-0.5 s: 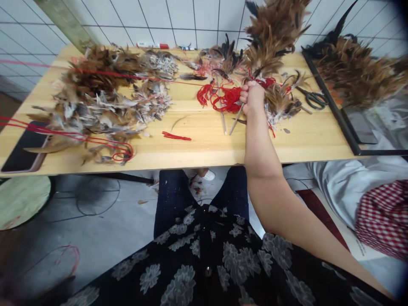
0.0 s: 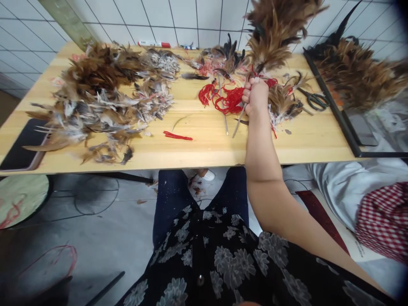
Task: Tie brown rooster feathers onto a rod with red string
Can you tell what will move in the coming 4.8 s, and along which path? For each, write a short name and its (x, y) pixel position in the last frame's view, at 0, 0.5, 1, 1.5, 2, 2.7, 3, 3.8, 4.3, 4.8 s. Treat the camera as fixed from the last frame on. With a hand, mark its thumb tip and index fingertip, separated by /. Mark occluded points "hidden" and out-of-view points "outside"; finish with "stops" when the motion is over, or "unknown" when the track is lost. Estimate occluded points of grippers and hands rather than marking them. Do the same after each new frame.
brown feather duster on a rod: (271, 44) (257, 15) (265, 15) (252, 23) (276, 17) (240, 20) (239, 34) (247, 38) (233, 46) (216, 54)
long red string: (85, 154) (112, 180) (190, 129) (198, 136) (203, 121) (207, 130) (207, 132) (204, 128) (202, 129) (200, 132)
right hand: (252, 85)/(252, 81) (238, 87)/(244, 81) (241, 89)/(247, 81) (236, 89)/(244, 84) (247, 76)/(257, 78) (224, 86)/(234, 86) (220, 85)/(227, 87) (229, 86)/(237, 86) (224, 94)/(230, 90) (214, 100)/(216, 96)

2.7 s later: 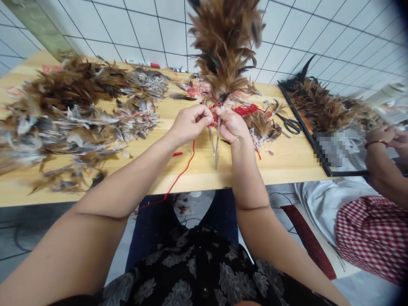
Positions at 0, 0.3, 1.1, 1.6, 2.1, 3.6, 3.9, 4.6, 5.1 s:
brown feather duster on a rod: (224, 58) (224, 68) (231, 72) (219, 76) (203, 81) (200, 86) (200, 85) (200, 82) (207, 68)
long red string: (193, 151) (192, 153) (190, 147) (188, 149) (186, 151) (178, 159) (176, 159) (180, 158) (182, 150)
right hand: (210, 110)/(220, 111) (207, 108)/(213, 111) (216, 109)/(222, 110) (210, 115)/(216, 113) (201, 121)/(202, 117) (201, 125)/(206, 119) (201, 122)/(208, 119) (200, 119)/(206, 115) (201, 117)/(207, 114)

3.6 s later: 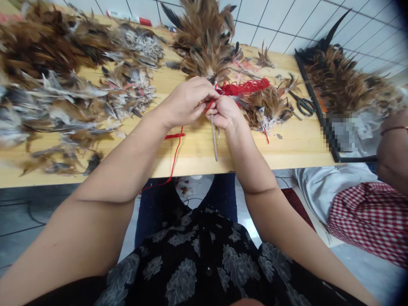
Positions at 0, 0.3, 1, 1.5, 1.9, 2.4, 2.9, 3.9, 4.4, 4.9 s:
brown feather duster on a rod: (205, 49) (204, 49) (205, 42) (216, 19) (215, 16) (220, 14) (223, 14) (227, 22) (217, 30) (217, 33)
long red string: (180, 141) (178, 141) (183, 141) (185, 131) (193, 126) (183, 135) (190, 122) (193, 122) (191, 126) (190, 128)
left hand: (205, 107)/(215, 104) (206, 109)/(213, 107) (211, 97)/(208, 96) (213, 77)/(206, 78) (218, 84)/(209, 90) (205, 77)/(204, 79) (214, 82)/(201, 77) (216, 79)/(204, 80) (210, 81)/(199, 81) (211, 85)/(197, 81)
right hand: (205, 103)/(212, 96) (204, 100)/(213, 96) (204, 95)/(212, 89) (206, 92)/(214, 87) (206, 94)/(213, 86) (205, 90)/(214, 84) (206, 80)/(212, 84) (207, 78)/(212, 86) (205, 78)/(209, 88) (205, 85)/(210, 90)

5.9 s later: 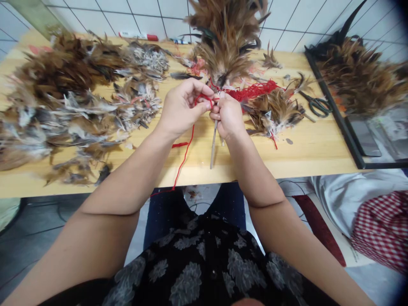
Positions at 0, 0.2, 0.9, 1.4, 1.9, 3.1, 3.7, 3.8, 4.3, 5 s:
brown feather duster on a rod: (224, 48) (223, 47) (221, 46) (219, 40) (211, 36) (199, 58) (198, 60) (196, 59) (200, 60) (207, 59)
left hand: (214, 104)/(208, 95) (212, 104)/(208, 98) (208, 99)/(202, 94) (215, 93)/(201, 86) (214, 94)/(202, 92) (203, 102)/(193, 97) (205, 110)/(198, 105) (205, 111)/(199, 106) (205, 108)/(198, 105) (203, 100)/(195, 100)
right hand: (213, 89)/(214, 95) (214, 90)/(212, 95) (214, 87)/(212, 96) (211, 87)/(214, 96) (209, 92)/(212, 99) (207, 102)/(209, 105) (199, 104)/(206, 107) (200, 105)/(206, 107) (206, 111)/(208, 109) (208, 106)/(211, 105)

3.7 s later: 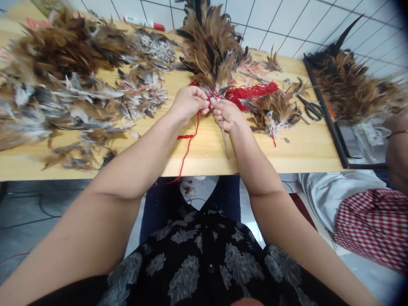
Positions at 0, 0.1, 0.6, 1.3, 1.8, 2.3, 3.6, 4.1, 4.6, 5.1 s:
brown feather duster on a rod: (209, 54) (208, 54) (211, 56) (218, 55) (215, 53) (207, 53) (213, 54) (220, 54) (219, 56) (209, 56)
left hand: (211, 105)/(206, 99) (211, 106)/(207, 100) (211, 103)/(206, 99) (211, 94)/(204, 94) (211, 108)/(208, 107) (211, 108)/(207, 107) (216, 101)/(208, 100) (211, 102)/(207, 94) stops
right hand: (206, 98)/(213, 102) (207, 100)/(212, 102) (211, 106)/(214, 104) (213, 102)/(217, 101) (211, 98)/(215, 100) (205, 95)/(211, 101) (206, 94)/(213, 100) (213, 94)/(217, 100) (213, 95)/(216, 100) (207, 98)/(214, 103)

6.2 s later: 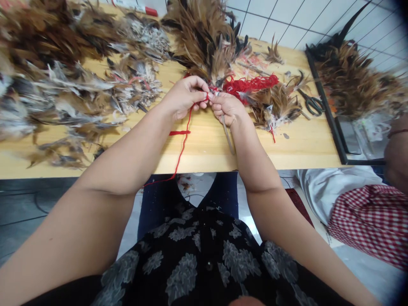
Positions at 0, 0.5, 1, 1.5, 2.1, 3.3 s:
brown feather duster on a rod: (203, 46) (217, 44) (230, 50) (239, 43) (222, 29) (226, 5)
long red string: (187, 129) (186, 129) (188, 127) (189, 125) (176, 122) (176, 138)
left hand: (211, 98)/(207, 91) (209, 91)/(202, 92) (210, 96)/(205, 95) (213, 96)/(206, 95) (196, 80)/(192, 77) (219, 97)/(217, 102)
right hand: (201, 94)/(212, 96) (213, 92)/(219, 93) (219, 96)/(225, 93) (226, 95)/(228, 92) (222, 75)/(219, 86) (246, 91)/(243, 92)

